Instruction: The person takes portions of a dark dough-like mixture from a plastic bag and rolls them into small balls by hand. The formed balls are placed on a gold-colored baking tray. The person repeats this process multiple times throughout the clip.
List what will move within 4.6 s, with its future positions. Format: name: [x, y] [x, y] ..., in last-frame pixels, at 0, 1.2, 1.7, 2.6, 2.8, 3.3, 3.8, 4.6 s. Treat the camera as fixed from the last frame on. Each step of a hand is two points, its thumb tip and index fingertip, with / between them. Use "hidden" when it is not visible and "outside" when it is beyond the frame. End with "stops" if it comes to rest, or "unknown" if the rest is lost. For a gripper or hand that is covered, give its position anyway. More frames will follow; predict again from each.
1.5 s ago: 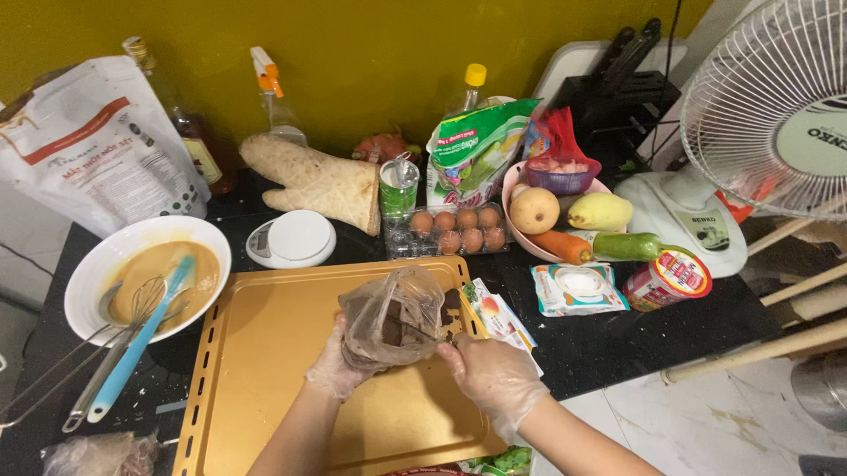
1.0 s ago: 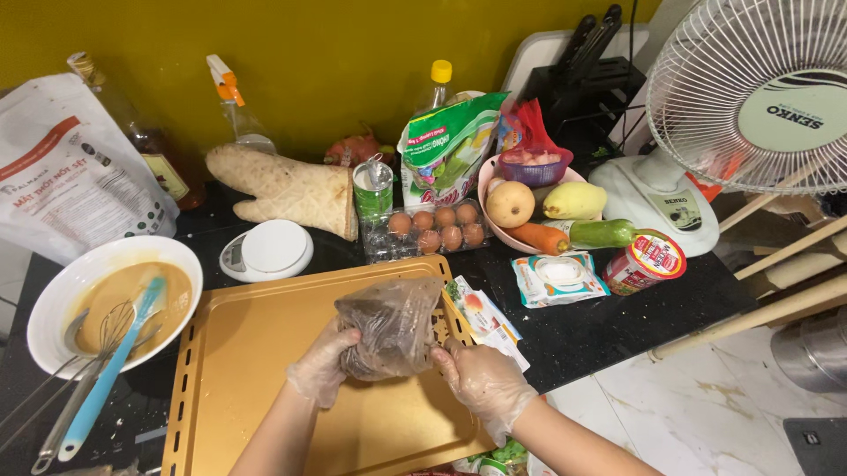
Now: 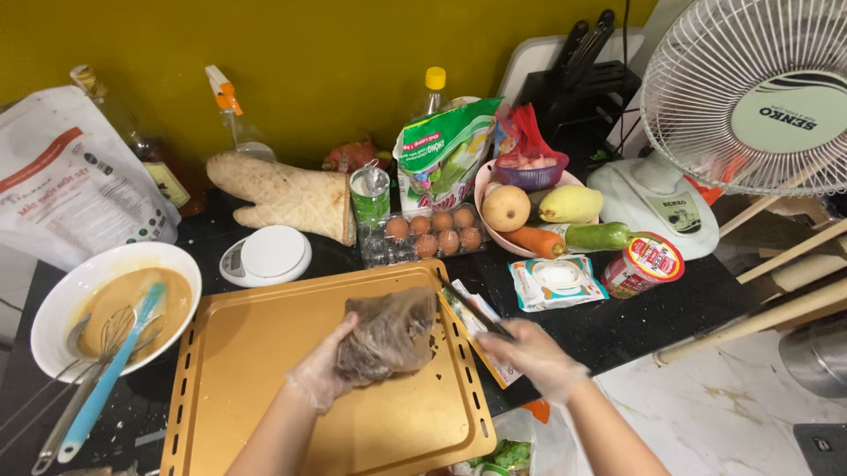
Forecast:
plastic bag of dark dough: [385, 338] [362, 332] [352, 324] [345, 328] [309, 338] [196, 443] [188, 467] [186, 457]
black kitchen knife: [482, 317] [373, 264] [451, 391] [421, 412] stops
portion of dark dough: [414, 312] [414, 312] [414, 312] [418, 323] [401, 321] [405, 327] [392, 324] [382, 336]
left hand: [357, 312]/[380, 325] [354, 343]/[370, 315] [325, 336]/[335, 304] [324, 317]/[339, 290] [283, 327]/[304, 310] [181, 421]/[223, 407] [182, 444]/[181, 431] [266, 468]/[205, 400]
right hand: [477, 339]/[494, 354] [381, 294]/[377, 288] [465, 403]/[463, 373] [415, 312]/[403, 313] [400, 324]/[406, 319] [397, 329]/[424, 330] [394, 333]/[411, 302] [368, 343]/[381, 326]

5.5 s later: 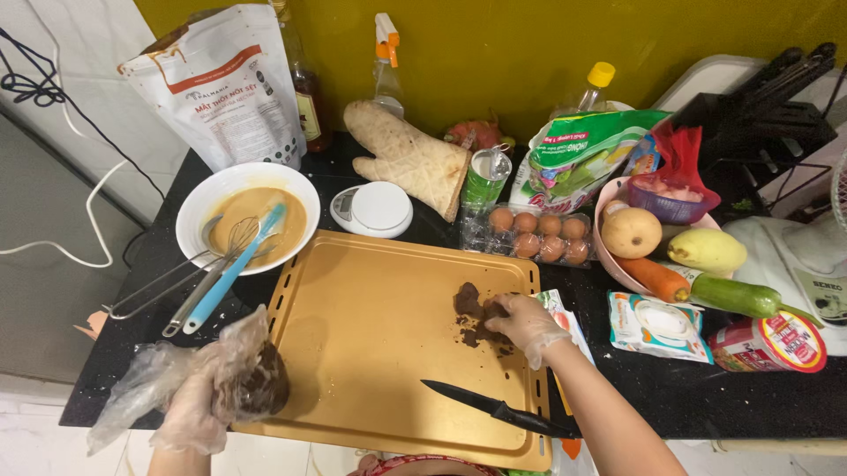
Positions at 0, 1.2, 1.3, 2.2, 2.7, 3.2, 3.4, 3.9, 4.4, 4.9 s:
plastic bag of dark dough: [247, 376] [163, 334] [190, 315] stops
portion of dark dough: [492, 319] [484, 314] [480, 309] [497, 306] [497, 317] [494, 296] [494, 297] [483, 303] [479, 298] [477, 299]
small knotted bag of reddish-brown filling: [161, 377] [124, 355] [121, 351] [193, 372] stops
left hand: [225, 354]/[235, 345] [135, 334]/[126, 323] [142, 328]/[129, 321] [373, 317]/[371, 303] [483, 267]/[484, 273] [492, 276]/[497, 278] [486, 275]/[493, 278] [487, 283]/[490, 284] [485, 276]/[495, 280] [481, 278]/[490, 287]
right hand: [490, 326]/[497, 298] [496, 315]/[490, 295] [487, 312]/[490, 286] [498, 275]/[487, 292] [498, 282]/[485, 311] [490, 308]/[496, 294] [496, 301]/[495, 285] [509, 305]/[508, 294] [491, 308]/[492, 286] [508, 300]/[505, 289]

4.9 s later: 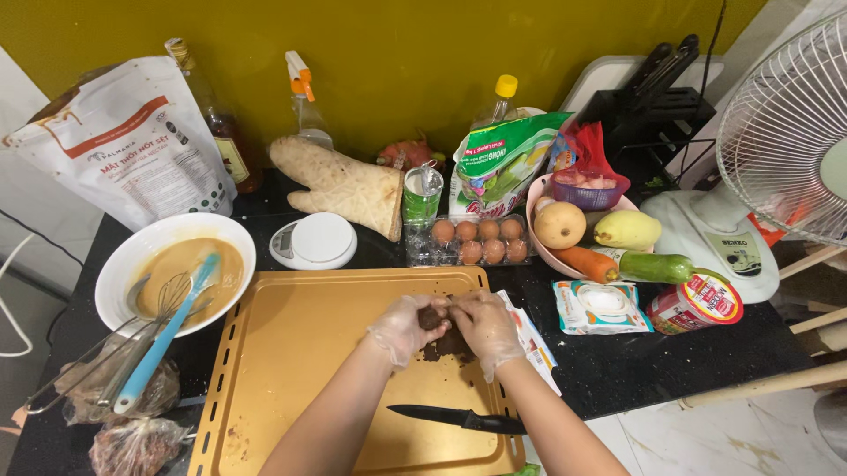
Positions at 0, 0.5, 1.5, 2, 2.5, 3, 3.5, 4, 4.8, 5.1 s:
portion of dark dough: [430, 317] [430, 316] [431, 313] [437, 313] [422, 321] [433, 319] [455, 309] [433, 317] hidden hidden
left hand: [432, 296]/[441, 303] [404, 267]/[452, 294] [430, 288]/[440, 290] [435, 294]/[444, 298] [425, 297]/[430, 305] [412, 279]/[443, 302] [414, 281]/[459, 312] [436, 275]/[445, 301] [409, 263]/[468, 290] [401, 267]/[460, 287]
right hand: [459, 313]/[455, 303] [438, 304]/[432, 297] [435, 318]/[433, 291] [458, 308]/[458, 296] [465, 300]/[459, 294] [448, 307]/[442, 293] [476, 268]/[465, 302] [476, 288]/[453, 274] [451, 280]/[456, 250] [447, 265]/[455, 238]

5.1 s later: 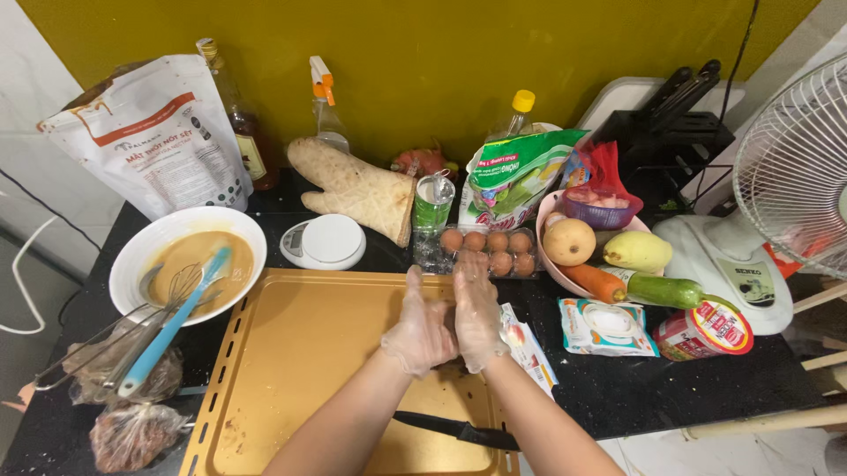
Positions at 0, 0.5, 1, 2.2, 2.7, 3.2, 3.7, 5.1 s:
portion of dark dough: hidden hidden hidden [446, 312] [437, 319] [422, 327] hidden [446, 321]
left hand: [410, 270]/[467, 295] [491, 347]/[486, 357] [403, 272]/[451, 271] [398, 254]/[472, 275] [401, 252]/[459, 272] [417, 264]/[451, 298] [421, 257]/[436, 266] [433, 304]/[426, 305]
right hand: [455, 271]/[465, 246] [491, 258]/[476, 245] [413, 285]/[413, 251] [444, 241]/[422, 267] [430, 252]/[420, 294] [494, 222]/[469, 229] [466, 288]/[442, 278] [471, 294]/[452, 309]

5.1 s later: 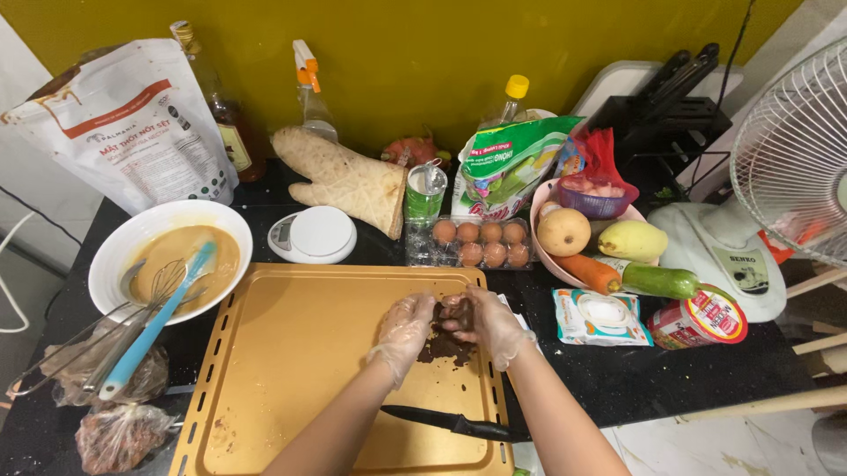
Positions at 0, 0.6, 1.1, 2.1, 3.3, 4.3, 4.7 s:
portion of dark dough: [442, 313] [467, 310] [456, 301] [437, 315] hidden hidden hidden
left hand: [428, 297]/[421, 298] [411, 290]/[423, 299] [399, 295]/[416, 308] [442, 285]/[454, 305] [372, 264]/[453, 289] [376, 263]/[457, 285] [383, 261]/[462, 285]
right hand: [467, 286]/[447, 301] [471, 276]/[465, 300] [466, 280]/[441, 284] [464, 291]/[455, 276] [407, 309]/[412, 283] [405, 317]/[409, 282] [429, 296]/[432, 261]

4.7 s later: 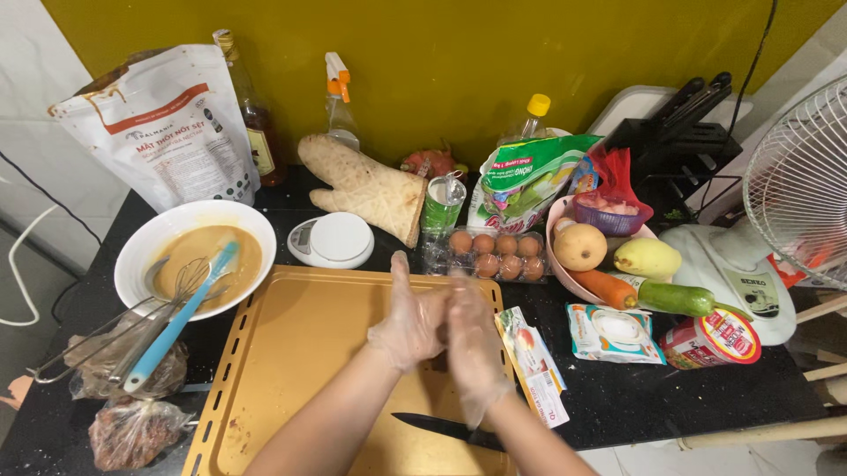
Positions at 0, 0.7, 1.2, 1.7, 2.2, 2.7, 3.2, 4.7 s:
portion of dark dough: hidden hidden [430, 327] [419, 328] [408, 327] [412, 325] [417, 312] hidden
left hand: [405, 263]/[479, 290] [406, 273]/[465, 270] [394, 274]/[462, 280] [379, 274]/[450, 274] [362, 269]/[434, 259] [364, 277]/[433, 260] [379, 263]/[441, 285] [382, 285]/[440, 290]
right hand: [453, 296]/[454, 263] [422, 273]/[437, 237] [436, 253]/[436, 244] [441, 249]/[432, 243] [419, 322]/[444, 265] [395, 330]/[410, 287] [413, 333]/[416, 276] [398, 300]/[398, 284]

